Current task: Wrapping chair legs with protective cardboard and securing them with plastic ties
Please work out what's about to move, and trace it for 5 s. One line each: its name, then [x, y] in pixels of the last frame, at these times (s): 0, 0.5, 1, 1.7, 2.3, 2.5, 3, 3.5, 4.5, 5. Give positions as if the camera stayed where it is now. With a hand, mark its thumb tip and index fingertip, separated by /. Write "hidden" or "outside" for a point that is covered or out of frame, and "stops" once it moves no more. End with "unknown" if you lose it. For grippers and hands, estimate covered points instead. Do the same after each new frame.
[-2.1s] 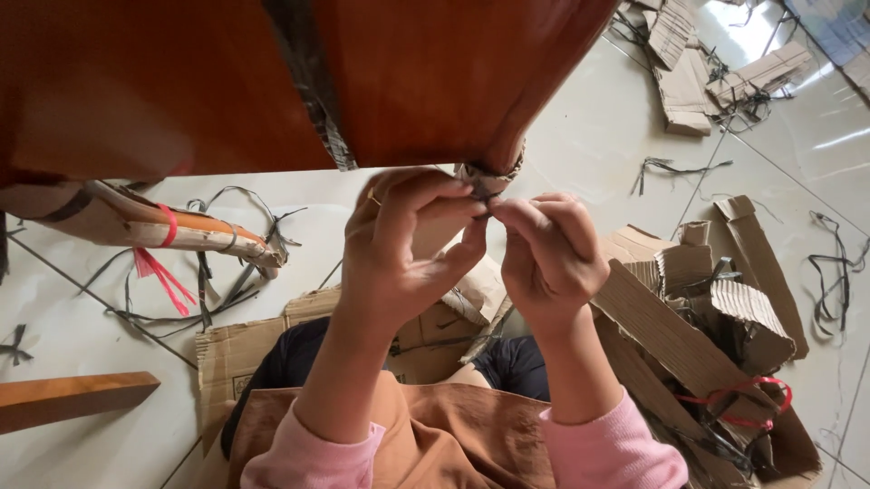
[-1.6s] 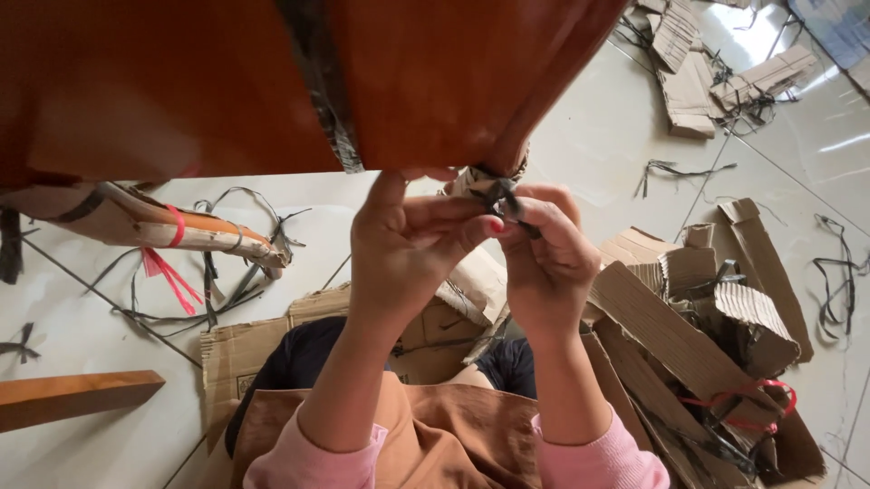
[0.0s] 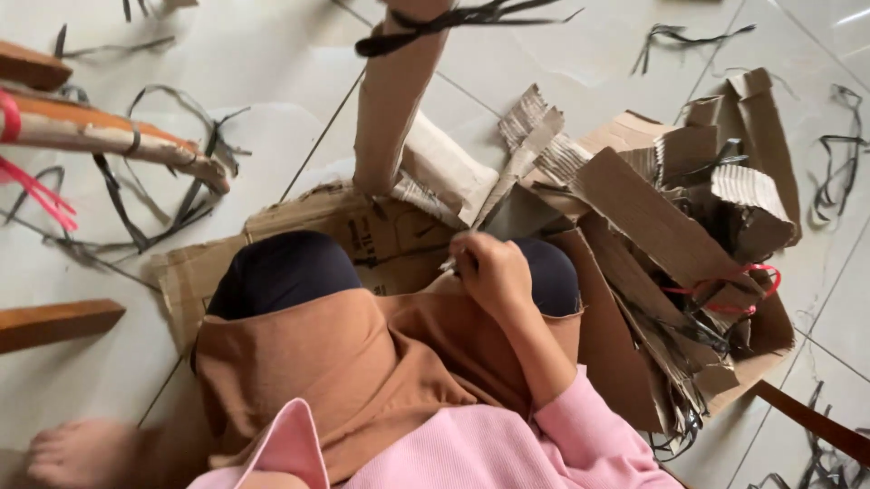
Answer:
thin black plastic tie: hidden hidden [482, 255] [469, 206] [530, 84] [473, 68] [407, 66] [404, 112] [422, 137] [411, 169]
right hand: [454, 250]/[457, 247] [451, 197]/[445, 206] [533, 266]/[526, 288] [548, 220]/[538, 226] [542, 106]/[547, 95] [484, 68]/[484, 66] [443, 74]/[458, 101] [450, 112]/[452, 112] [436, 158]/[447, 134] [414, 156]/[412, 147]

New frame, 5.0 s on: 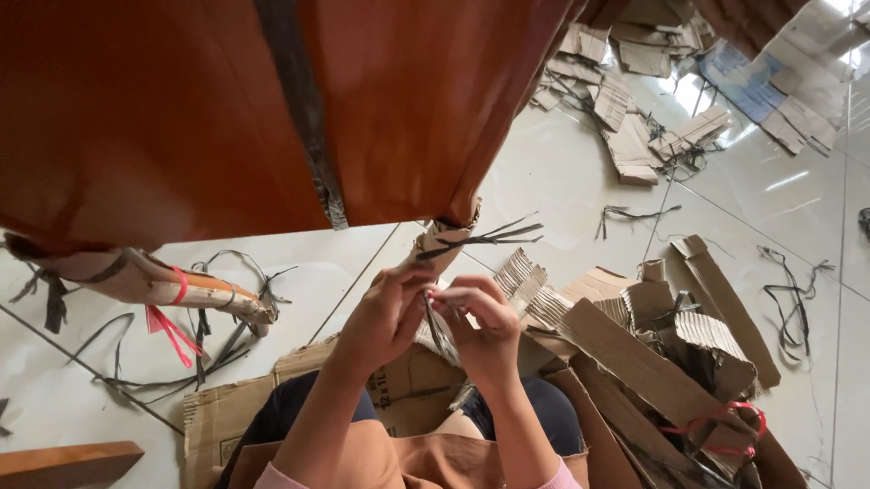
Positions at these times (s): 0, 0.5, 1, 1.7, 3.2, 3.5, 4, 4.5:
thin black plastic tie: [430, 307] [413, 307] [411, 285] [414, 278] [415, 259] [418, 261] [425, 267] [419, 274]
left hand: [422, 294]/[432, 275] [413, 278]/[426, 277] [417, 266]/[430, 260] [405, 273]/[403, 261] [375, 266]/[380, 279] [423, 278]/[426, 277] [433, 276]/[429, 266] [433, 277]/[431, 270]
right hand: [433, 298]/[432, 292] [431, 308]/[425, 313] [429, 294]/[414, 291] [418, 295]/[419, 296] [446, 256]/[445, 257] [450, 257]/[450, 258] [443, 296]/[445, 297] [452, 283]/[444, 273]

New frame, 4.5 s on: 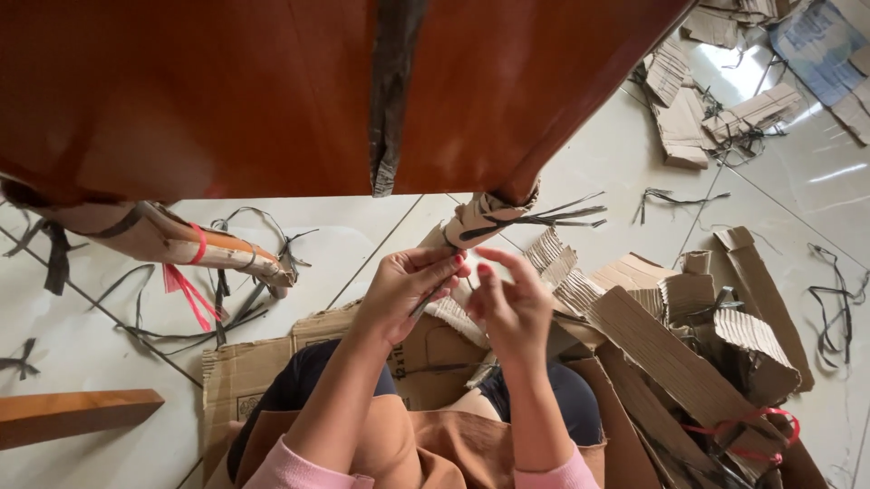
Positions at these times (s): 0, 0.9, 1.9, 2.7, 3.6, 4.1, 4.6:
left hand: [465, 261]/[462, 252] [468, 260]/[464, 253] [458, 268]/[452, 265] [453, 274]/[464, 261] [430, 251]/[420, 236] [451, 417]/[445, 406] [444, 384]/[444, 375]
right hand: [486, 270]/[478, 258] [457, 270]/[464, 266] [467, 267]/[475, 253] [469, 269]/[475, 259] [490, 268]/[509, 246] [464, 394]/[458, 381] [465, 366]/[460, 368]

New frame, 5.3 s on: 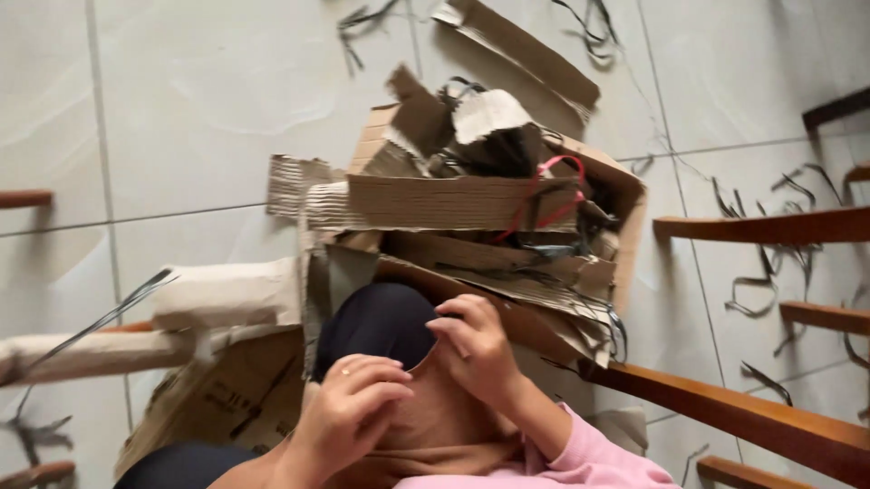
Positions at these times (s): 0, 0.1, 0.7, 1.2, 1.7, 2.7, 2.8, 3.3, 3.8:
red plastic tie: [548, 193] [548, 193] [548, 193] [548, 193] [570, 212] [540, 220] [540, 216] [546, 211] [559, 229]
short black plastic tie: [544, 250] [544, 250] [544, 250] [544, 250] [540, 253] [523, 243] [523, 240] [457, 280] [439, 298]
left hand: [397, 395]/[408, 396] [431, 382]/[443, 386] [455, 332]/[464, 336] [449, 329]/[460, 332] [449, 330]/[463, 333] [447, 306]/[448, 283] [447, 305]/[450, 292] [443, 304]/[448, 301] [423, 318]/[426, 294]
right hand: [438, 329]/[431, 326] [470, 318]/[463, 313] [471, 281]/[471, 253] [493, 282]/[496, 247] [489, 282]/[482, 284] [458, 298]/[456, 284] [461, 295]/[460, 281] [455, 303]/[460, 292] [443, 306]/[442, 302]

